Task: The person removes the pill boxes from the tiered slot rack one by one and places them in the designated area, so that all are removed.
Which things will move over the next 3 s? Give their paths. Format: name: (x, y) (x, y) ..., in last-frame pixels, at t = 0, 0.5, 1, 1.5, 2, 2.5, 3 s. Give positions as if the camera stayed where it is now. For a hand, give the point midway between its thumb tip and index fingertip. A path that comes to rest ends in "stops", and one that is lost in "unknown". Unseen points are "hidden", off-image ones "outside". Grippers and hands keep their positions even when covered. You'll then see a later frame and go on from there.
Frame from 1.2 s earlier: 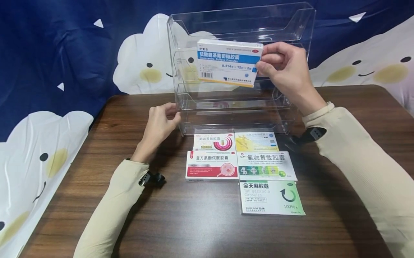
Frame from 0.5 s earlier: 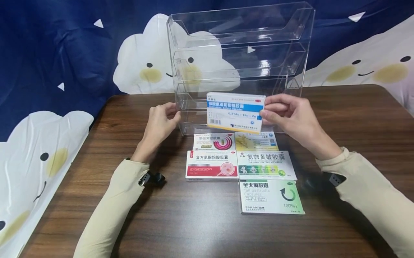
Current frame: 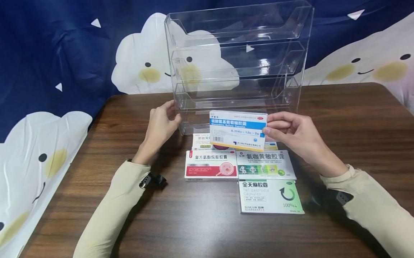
blue and white pill box with orange stripe: (238, 131) (233, 142) (219, 173) (211, 193) (208, 205) (208, 205) hidden
right hand: (269, 127) (266, 135) (249, 157) (238, 173) (231, 197) (218, 214) unknown

